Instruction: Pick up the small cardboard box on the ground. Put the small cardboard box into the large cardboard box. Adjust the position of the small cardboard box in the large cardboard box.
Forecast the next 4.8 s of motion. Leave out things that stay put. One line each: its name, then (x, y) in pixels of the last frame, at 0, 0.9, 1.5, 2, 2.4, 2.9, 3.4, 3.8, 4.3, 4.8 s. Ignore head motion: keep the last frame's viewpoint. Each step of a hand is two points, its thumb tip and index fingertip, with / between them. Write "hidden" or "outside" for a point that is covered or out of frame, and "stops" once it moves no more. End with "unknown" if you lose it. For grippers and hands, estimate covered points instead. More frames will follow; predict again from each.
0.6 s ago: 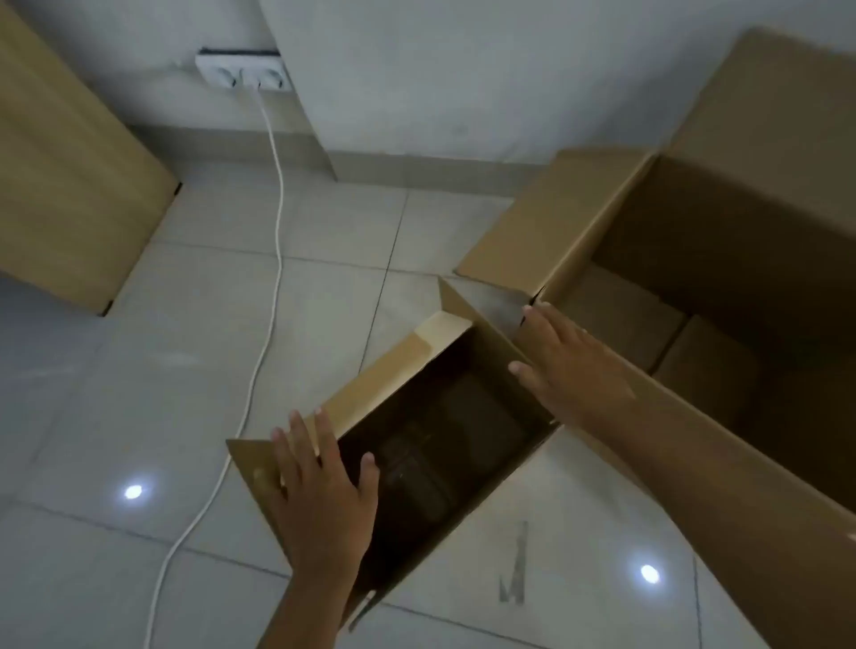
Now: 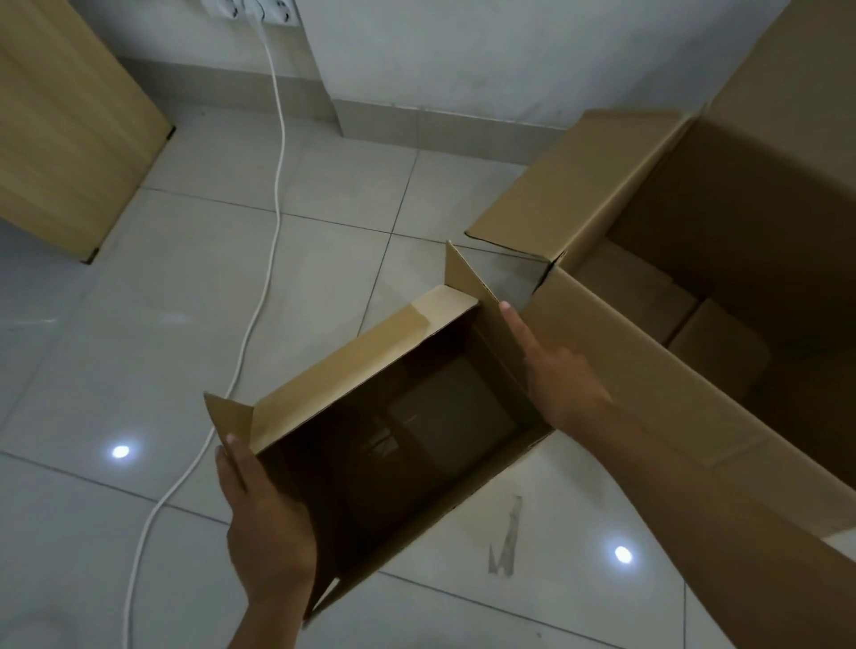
small cardboard box: (388, 435) hidden hidden outside outside (788, 277) (775, 283) (775, 283) (825, 276) (828, 275)
large cardboard box: (716, 301) (716, 301) (716, 301) (716, 301) (716, 301) (716, 301) (716, 301) (747, 299) (822, 288) (852, 288)

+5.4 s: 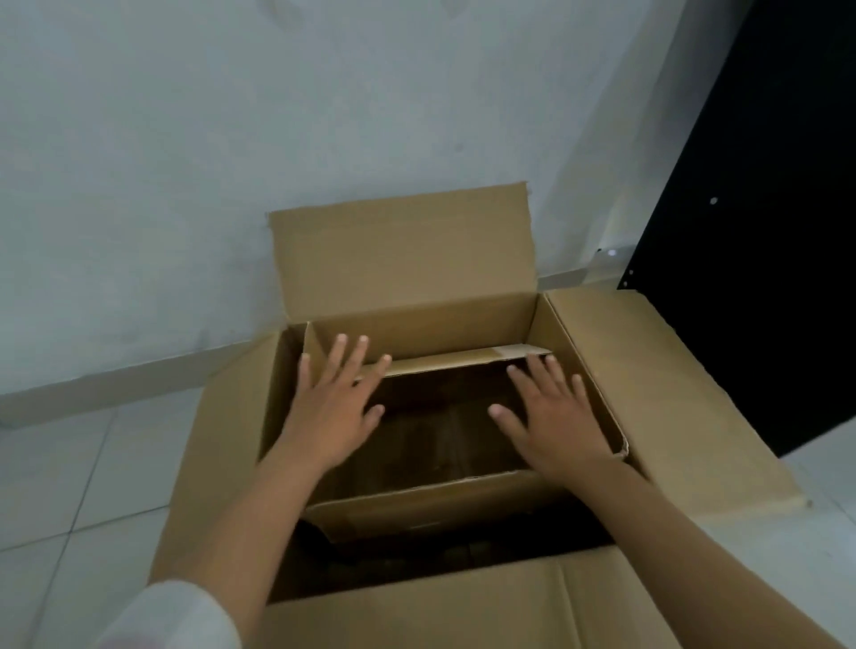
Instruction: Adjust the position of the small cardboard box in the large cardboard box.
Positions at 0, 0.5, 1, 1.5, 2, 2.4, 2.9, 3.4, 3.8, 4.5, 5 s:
small cardboard box: (448, 428) (449, 433) (442, 433) (433, 425) (433, 425) (470, 403) (523, 358) (526, 345) (526, 345) (566, 313) (592, 293)
large cardboard box: (441, 448) (441, 448) (441, 448) (441, 448) (432, 465) (470, 437) (531, 380) (534, 368) (536, 369) (575, 331) (602, 309)
left hand: (387, 398)/(390, 344) (423, 340)/(413, 291) (425, 346)/(415, 285) (376, 386)/(346, 319) (316, 484)/(265, 414) (397, 456)/(359, 383) (472, 398)/(425, 340) (487, 378)/(436, 329) (490, 377)/(445, 328) (554, 332)/(503, 292) (594, 308)/(534, 275)
right hand: (491, 400)/(506, 354) (486, 458)/(499, 403) (479, 494)/(490, 432) (530, 444)/(529, 386) (553, 466)/(605, 412) (600, 442)/(611, 382) (646, 382)/(651, 333) (687, 354)/(769, 335) (705, 348)/(802, 329) (714, 324)/(779, 294) (719, 319)/(783, 298)

